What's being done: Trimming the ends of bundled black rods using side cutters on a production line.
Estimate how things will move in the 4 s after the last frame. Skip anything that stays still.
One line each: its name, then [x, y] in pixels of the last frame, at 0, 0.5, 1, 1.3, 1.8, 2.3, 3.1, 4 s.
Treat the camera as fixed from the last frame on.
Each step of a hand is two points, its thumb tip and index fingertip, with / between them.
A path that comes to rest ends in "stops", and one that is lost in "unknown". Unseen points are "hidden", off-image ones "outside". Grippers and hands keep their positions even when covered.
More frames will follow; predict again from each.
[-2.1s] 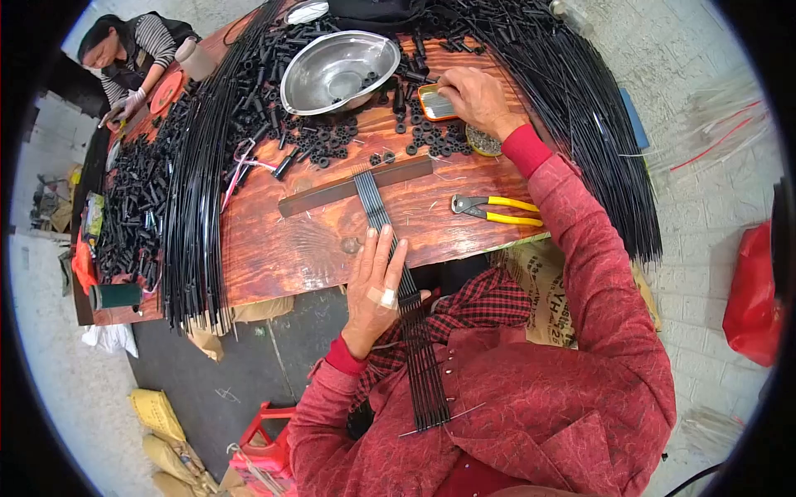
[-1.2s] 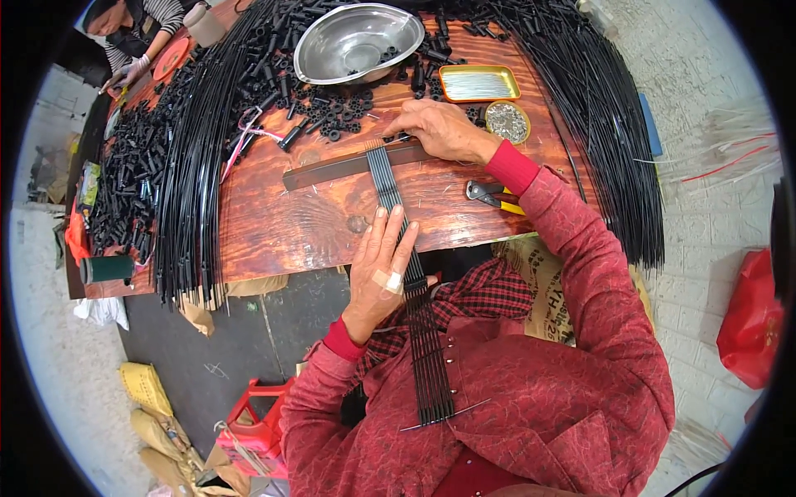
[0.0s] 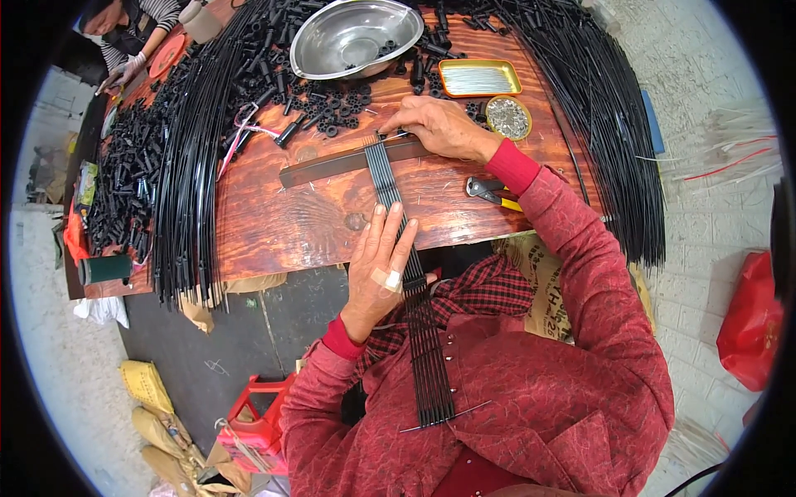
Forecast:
bundle of black umbrella ribs: [417, 288] [417, 289] [416, 289] [416, 289] [417, 289] [414, 279] [412, 274] [464, 256]
right hand: [405, 127]/[390, 128] [402, 127]/[389, 128] [398, 127]/[391, 127] [393, 126]/[389, 126] [382, 129]/[379, 124] [396, 128]/[390, 119] [432, 329]/[408, 329] [507, 298]/[491, 288]

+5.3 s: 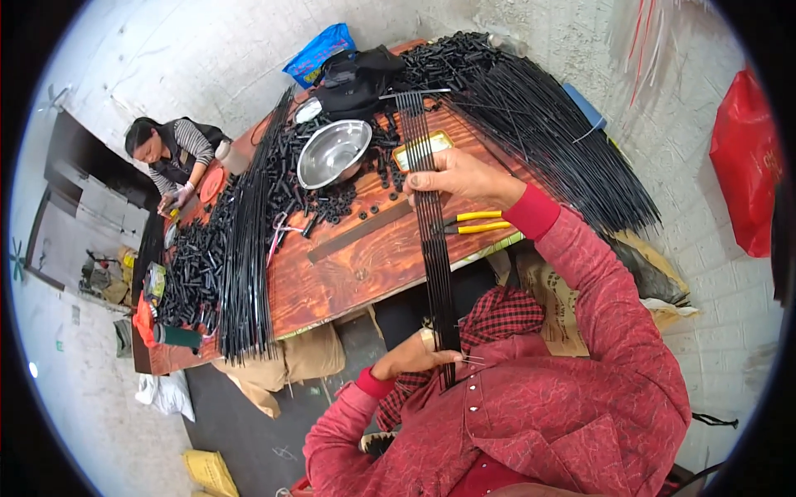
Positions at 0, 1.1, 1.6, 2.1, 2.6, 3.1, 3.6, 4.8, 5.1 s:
bundle of black umbrella ribs: [433, 242] [450, 342] [451, 342] [438, 311] [382, 303] [326, 268] [377, 274] [397, 273] [400, 282]
left hand: [462, 357]/[459, 354] [431, 379]/[432, 379] [435, 374]/[430, 376] [429, 384]/[444, 372] [351, 305]/[351, 286] [304, 239]/[314, 231] [387, 274]/[396, 274] [361, 248]/[408, 239] [359, 253]/[403, 242]
right hand: [411, 178]/[409, 188] [455, 337]/[481, 325] [457, 334]/[485, 323] [446, 308]/[470, 310] [390, 306]/[410, 315] [340, 284]/[331, 274] [402, 307]/[403, 310] [378, 228]/[375, 230] [391, 251]/[385, 243]

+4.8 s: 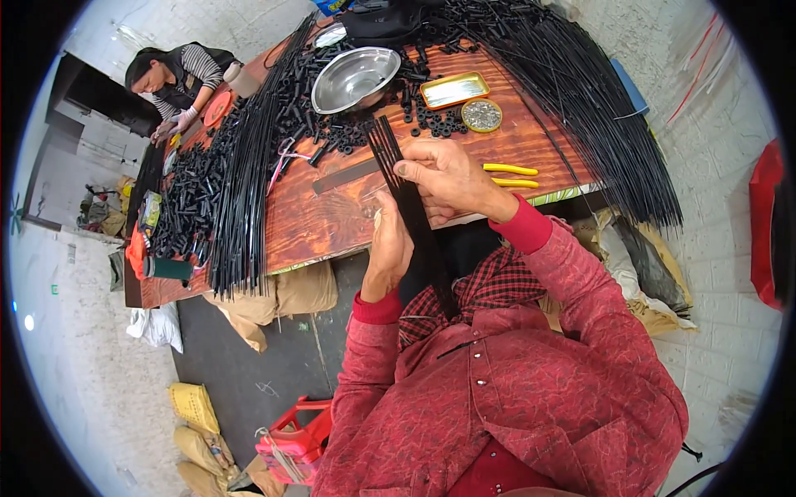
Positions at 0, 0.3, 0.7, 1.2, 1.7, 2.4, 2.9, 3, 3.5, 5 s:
bundle of black umbrella ribs: [414, 221] [418, 233] [450, 312] [461, 335] [468, 352] [470, 349] [469, 348] [470, 346] [469, 343] [464, 324]
left hand: [377, 188]/[431, 185] [375, 194]/[425, 188] [410, 232]/[430, 231] [428, 250]/[446, 252] [361, 252]/[375, 229] [398, 252]/[403, 238] [400, 246]/[398, 234] [400, 244]/[397, 232] [397, 252]/[393, 241] [331, 149]/[333, 150]
right hand: [400, 169]/[396, 170] [415, 198]/[408, 187] [501, 272]/[477, 285] [416, 275]/[408, 260] [419, 277]/[416, 280] [419, 262]/[408, 267] [413, 261]/[402, 262] [415, 259]/[402, 260] [416, 261]/[412, 266] [424, 237]/[425, 237]

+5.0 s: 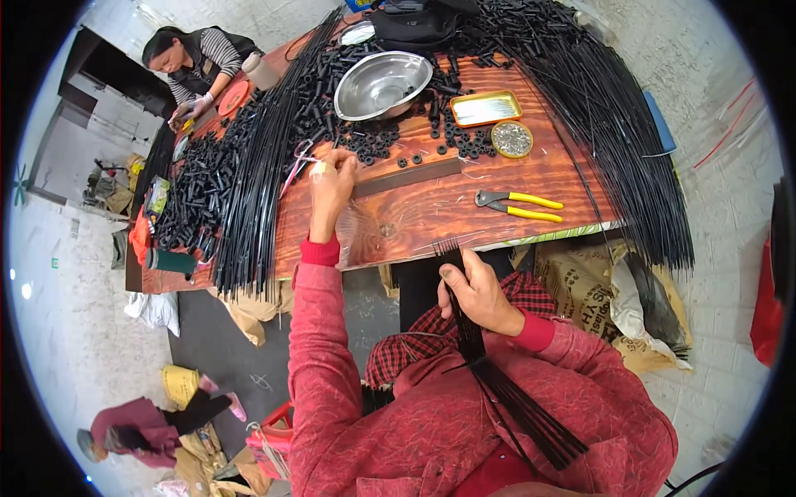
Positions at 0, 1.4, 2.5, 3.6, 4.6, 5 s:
bundle of black umbrella ribs: [475, 358] [478, 352] [478, 359] [481, 373] stops
left hand: [352, 158]/[353, 159] [360, 174]/[358, 170] [402, 220]/[391, 203] [396, 262]/[413, 246] [394, 261]/[405, 253] [401, 261]/[412, 255]
right hand: [445, 268]/[444, 266] [451, 263]/[451, 265] [445, 273]/[440, 269] [446, 281]/[439, 285] [442, 283]/[435, 288] [440, 283]/[432, 288]

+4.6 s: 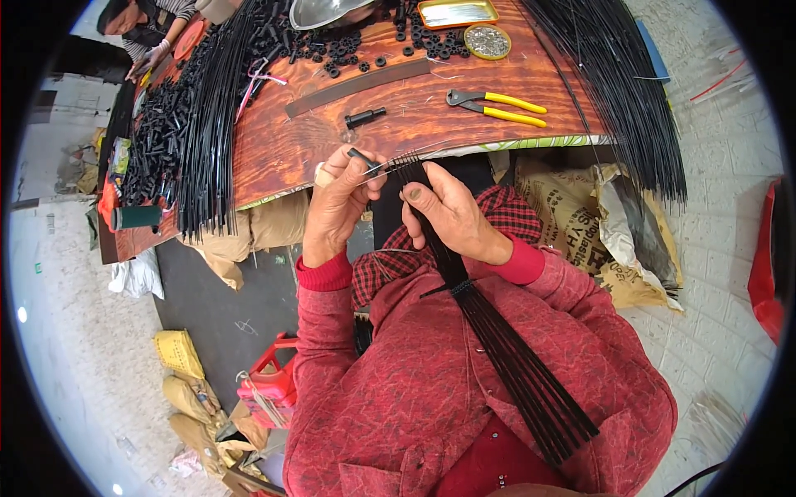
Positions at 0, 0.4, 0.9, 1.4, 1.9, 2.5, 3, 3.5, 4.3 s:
left hand: [353, 162]/[367, 155] [361, 162]/[375, 156] [359, 165]/[372, 162] [360, 168]/[374, 167] [336, 203]/[363, 161] [355, 200]/[370, 161] [367, 195]/[367, 156] [374, 182]/[368, 160] [369, 185]/[367, 162]
right hand: [409, 184]/[403, 192] [408, 183]/[399, 193] [400, 191]/[400, 199] [396, 198]/[402, 204] [393, 197]/[400, 205] [397, 194]/[401, 201] [399, 187]/[400, 191] [400, 185]/[393, 192] [392, 186]/[385, 203]

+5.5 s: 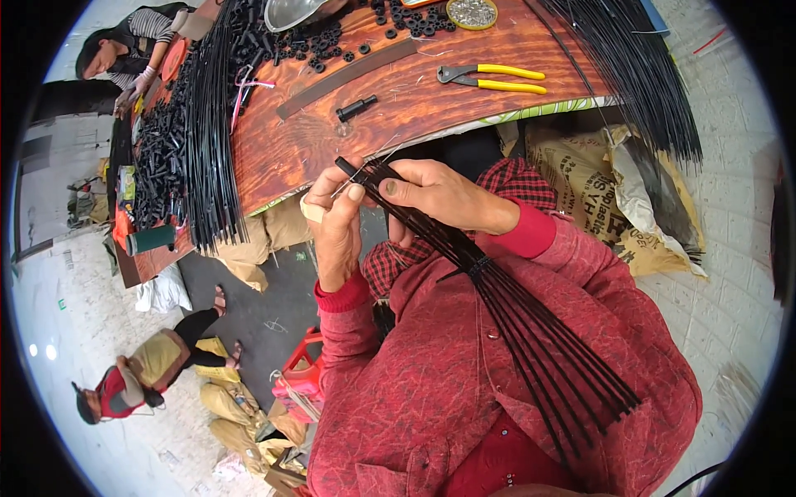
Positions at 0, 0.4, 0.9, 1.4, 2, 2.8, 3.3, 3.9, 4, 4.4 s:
bundle of black umbrella ribs: [478, 267] [478, 266] [476, 266] [476, 267] [454, 270] [467, 280] [474, 274] stops
long black plastic runner sleeve: [356, 108] [356, 108] [356, 108] [356, 108] [356, 108] [356, 108] [356, 108] [363, 109] [341, 104] [335, 120]
short black plastic notched cap: [350, 170] [355, 164] [355, 168] [364, 157] [377, 150] [366, 156] [376, 152] [377, 143] [385, 137] [372, 150]
left hand: [353, 188]/[353, 163] [358, 184]/[360, 159] [362, 186]/[362, 158] [370, 179]/[373, 154] [378, 169]/[384, 151] [375, 177]/[377, 162] [376, 177]/[377, 155] [352, 119]/[351, 100] [348, 117]/[348, 101] [330, 133]/[340, 104]
right hand: [383, 180]/[377, 202] [387, 186]/[378, 191] [388, 191]/[380, 196] [394, 176]/[369, 174] [391, 166]/[381, 169] [387, 168]/[381, 180] [394, 170]/[385, 182] [395, 156]/[379, 161] [401, 150]/[383, 155] [389, 161]/[380, 173]

